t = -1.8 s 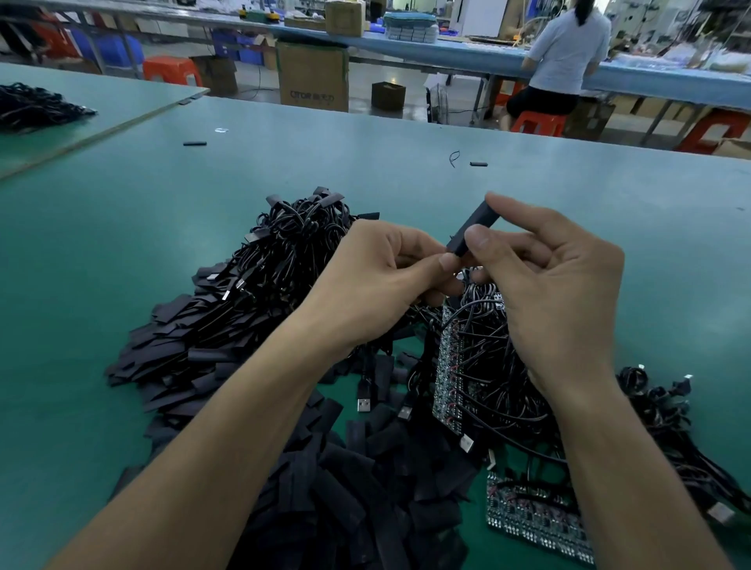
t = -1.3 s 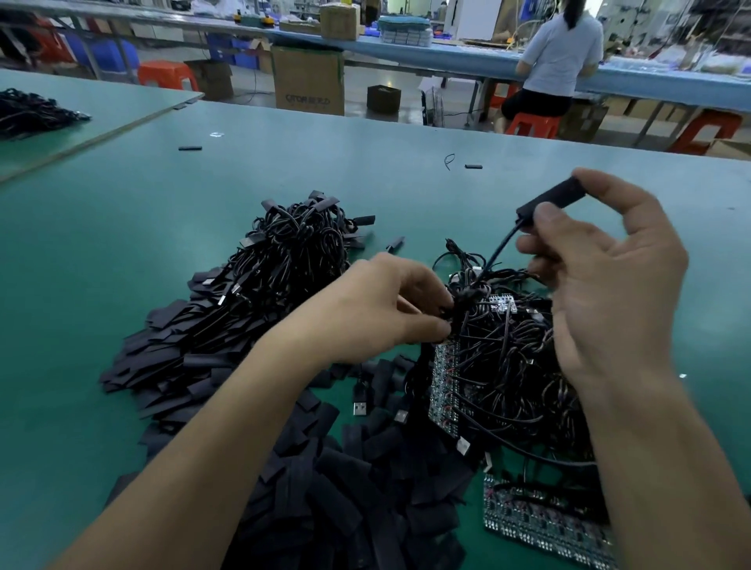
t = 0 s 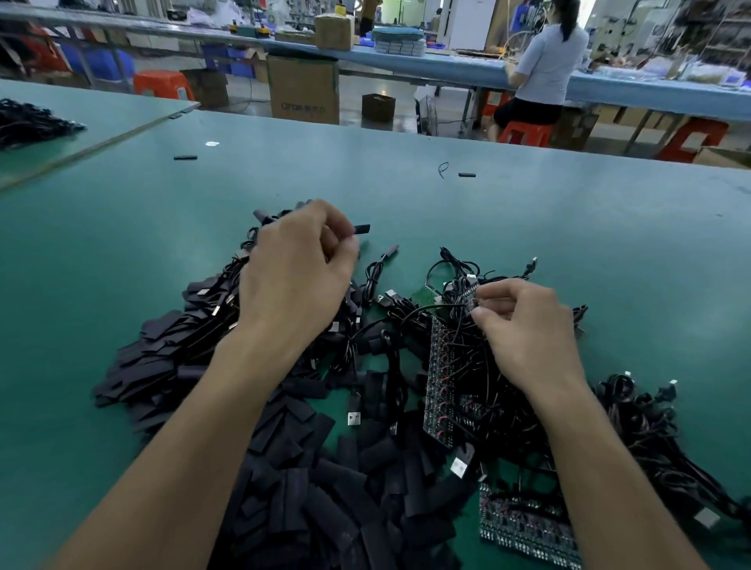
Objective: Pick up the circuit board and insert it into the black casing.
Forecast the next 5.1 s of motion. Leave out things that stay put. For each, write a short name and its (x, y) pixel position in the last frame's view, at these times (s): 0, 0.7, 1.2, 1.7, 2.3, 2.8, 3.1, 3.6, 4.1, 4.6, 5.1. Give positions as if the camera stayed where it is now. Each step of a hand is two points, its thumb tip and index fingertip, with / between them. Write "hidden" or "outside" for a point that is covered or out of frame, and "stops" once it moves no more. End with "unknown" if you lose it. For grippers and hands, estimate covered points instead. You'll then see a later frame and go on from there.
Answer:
small circuit board with black cable: (467, 294) (434, 231) (442, 232) (399, 198) (371, 169) (363, 169) (367, 173) (379, 186) (422, 225) (431, 230) (434, 235)
small circuit board with black cable: (474, 294) (453, 230) (463, 232) (476, 249) (473, 262) (473, 262) hidden hidden hidden hidden hidden
black casing sleeve: hidden hidden hidden hidden hidden hidden hidden (381, 335) (470, 246) (472, 246) (494, 243)
left hand: (355, 233)/(353, 234) (439, 248)/(432, 247) (447, 250)/(448, 256) (408, 204)/(404, 214) (358, 155)/(375, 166) (349, 174)/(376, 171) (359, 184)/(379, 168) (372, 193)/(376, 194) (413, 226)/(409, 224) (417, 235)/(417, 226) (423, 241)/(421, 232)
right hand: (474, 308)/(470, 295) (459, 262)/(460, 242) (463, 245)/(450, 247) (468, 250)/(480, 259) (367, 349)/(364, 333) (371, 367)/(376, 356) (401, 364)/(395, 361) (389, 329)/(383, 329) (473, 242)/(469, 222) (457, 253)/(469, 233) (467, 243)/(482, 216)

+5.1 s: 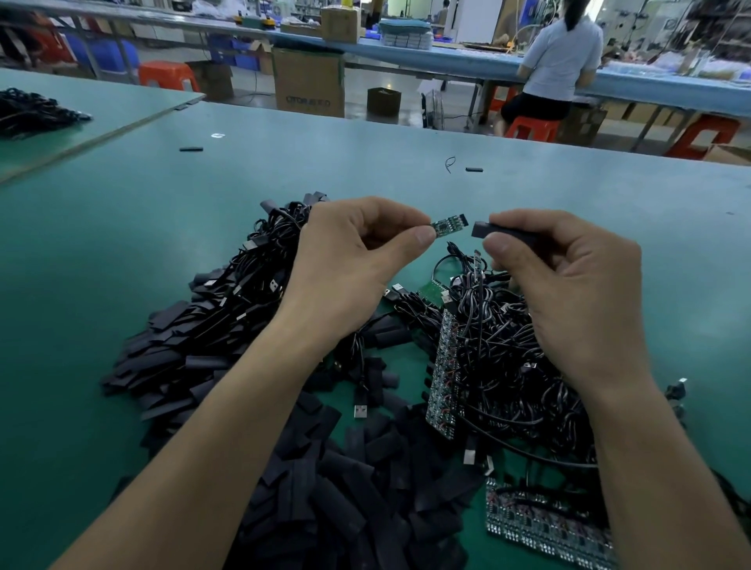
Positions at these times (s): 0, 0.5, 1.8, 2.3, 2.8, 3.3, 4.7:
small circuit board with black cable: (446, 227) (455, 232) (470, 261) (473, 246) (478, 249) (479, 253) (503, 219)
black casing sleeve: (508, 235) (507, 235) (489, 265) (494, 249) (496, 250) (488, 254) (510, 218)
left hand: (434, 233)/(433, 224) (442, 235)/(439, 235) (450, 266)/(432, 257) (443, 245)/(429, 259) (442, 253)/(441, 272) (438, 259)/(438, 274) (425, 277)/(423, 282)
right hand: (480, 235)/(497, 208) (481, 235)/(498, 208) (460, 270)/(464, 248) (470, 250)/(478, 232) (478, 248)/(480, 233) (462, 255)/(466, 234) (528, 213)/(543, 191)

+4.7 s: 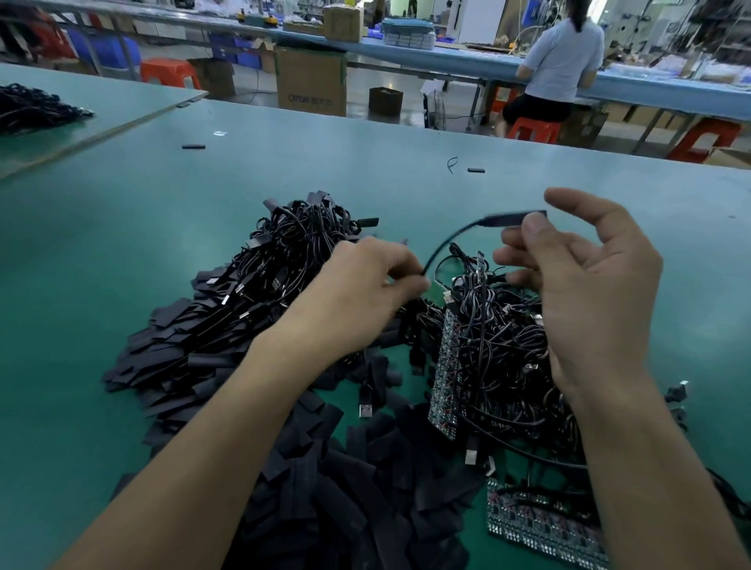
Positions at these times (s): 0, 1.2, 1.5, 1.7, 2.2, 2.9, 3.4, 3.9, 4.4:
small circuit board with black cable: hidden (395, 164) (338, 138) (376, 181) (406, 210) (405, 203) (430, 229) (436, 227) (454, 233)
black casing sleeve: hidden hidden hidden hidden hidden (408, 313) (479, 258) (491, 252) (470, 260)
left hand: (428, 277)/(425, 282) (410, 202)/(425, 218) (334, 165)/(365, 161) (346, 183)/(387, 191) (399, 209)/(407, 203) (384, 198)/(391, 222) (413, 222)/(417, 247) (416, 220)/(423, 246) (439, 232)/(429, 241)
right hand: (532, 214)/(547, 192) (408, 274)/(403, 231) (409, 311)/(383, 305) (405, 323)/(382, 323) (402, 331)/(387, 330) (394, 307)/(384, 305) (458, 273)/(472, 245) (477, 256)/(477, 230) (443, 271)/(453, 236)

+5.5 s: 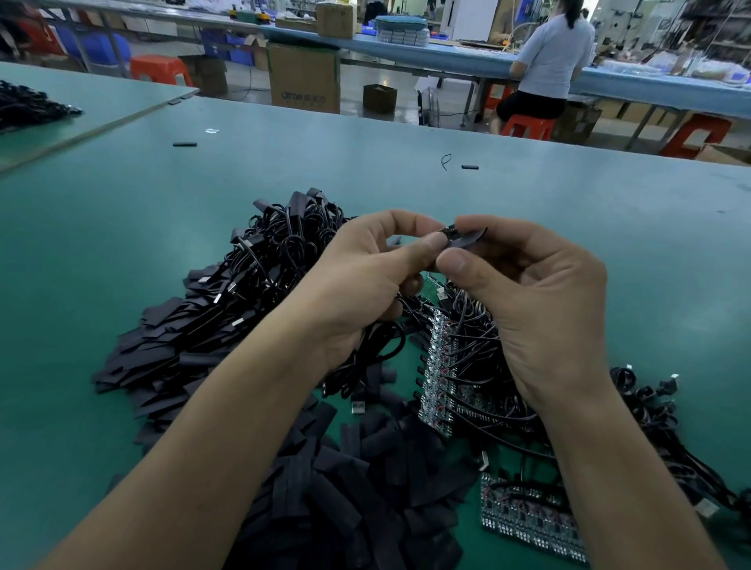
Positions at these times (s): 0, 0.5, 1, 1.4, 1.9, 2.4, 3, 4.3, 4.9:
small circuit board with black cable: (444, 233) (438, 230) (405, 198) (394, 187) (390, 191) (384, 198) (381, 200) (388, 176) (406, 198)
black casing sleeve: (466, 239) (468, 245) (459, 250) (458, 259) (455, 249) (456, 256) (457, 265) hidden hidden
left hand: (441, 239)/(440, 241) (428, 232)/(420, 240) (443, 228)/(415, 243) (450, 247)/(398, 233) (444, 266)/(393, 239) (426, 261)/(383, 244) (421, 267)/(384, 247) (373, 177)/(369, 206) (388, 194)/(392, 208)
right hand: (442, 260)/(458, 220) (437, 252)/(451, 226) (429, 261)/(433, 247) (428, 262)/(433, 282) (454, 257)/(444, 247) (425, 266)/(441, 231) (430, 272)/(436, 241) (380, 304)/(372, 303) (389, 306)/(388, 314)

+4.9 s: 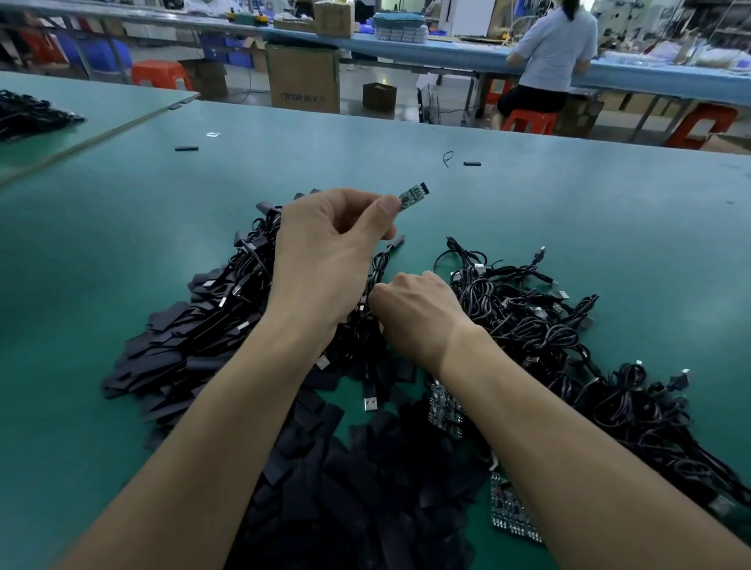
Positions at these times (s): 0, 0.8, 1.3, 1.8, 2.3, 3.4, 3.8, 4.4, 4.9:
small circuit board with black cable: (410, 197) (421, 220) (433, 229) (454, 241) (459, 245) (472, 258) (477, 260) (480, 262) (471, 235)
black casing sleeve: hidden (461, 269) (495, 248) (503, 243) (507, 247) (488, 261) (488, 262) (490, 264) (475, 232)
left hand: (392, 194)/(396, 208) (408, 222)/(406, 221) (416, 233)/(418, 232) (434, 245)/(438, 245) (434, 252)/(440, 245) (448, 259)/(429, 263) (445, 263)/(438, 279) (445, 273)/(446, 284) (448, 265)/(450, 275)
right hand: (394, 306)/(394, 314) (454, 269)/(443, 251) (470, 250)/(480, 228) (483, 239)/(492, 225) (479, 255)/(492, 225) (468, 265)/(470, 246) (465, 270)/(471, 242) (464, 268)/(468, 243) (469, 239)/(490, 192)

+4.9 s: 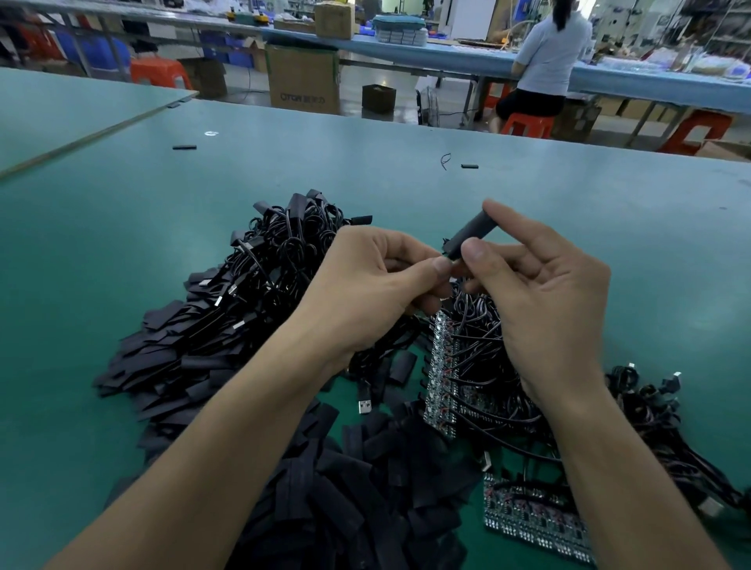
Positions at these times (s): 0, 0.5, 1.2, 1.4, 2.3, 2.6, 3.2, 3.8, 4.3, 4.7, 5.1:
small circuit board with black cable: (467, 237) (478, 246) (359, 140) (294, 138) hidden hidden hidden hidden hidden hidden hidden
black casing sleeve: (471, 234) (483, 242) (361, 136) (294, 135) hidden hidden hidden hidden hidden hidden hidden
circuit board panel with black cables: (441, 373) (441, 373) (441, 373) (441, 373) (452, 330) (443, 337) (437, 243) (411, 242) (434, 238) (443, 263) (450, 266)
left hand: (443, 267)/(446, 277) (457, 273)/(456, 283) (365, 209)/(357, 218) (321, 232)/(282, 185) (450, 269)/(445, 297) (459, 318)/(458, 316) (418, 279)/(430, 248) (405, 282)/(403, 237) (440, 282)/(441, 260) (413, 298)/(444, 275) (433, 247)/(429, 257)
right hand: (464, 241)/(486, 194) (470, 236)/(497, 210) (486, 253)/(489, 234) (445, 334)/(414, 298) (442, 330)/(447, 297) (435, 368)/(453, 321) (474, 295)/(499, 257) (409, 284)/(412, 282) (447, 260)/(497, 210) (451, 273)/(467, 255) (467, 264)/(488, 216)

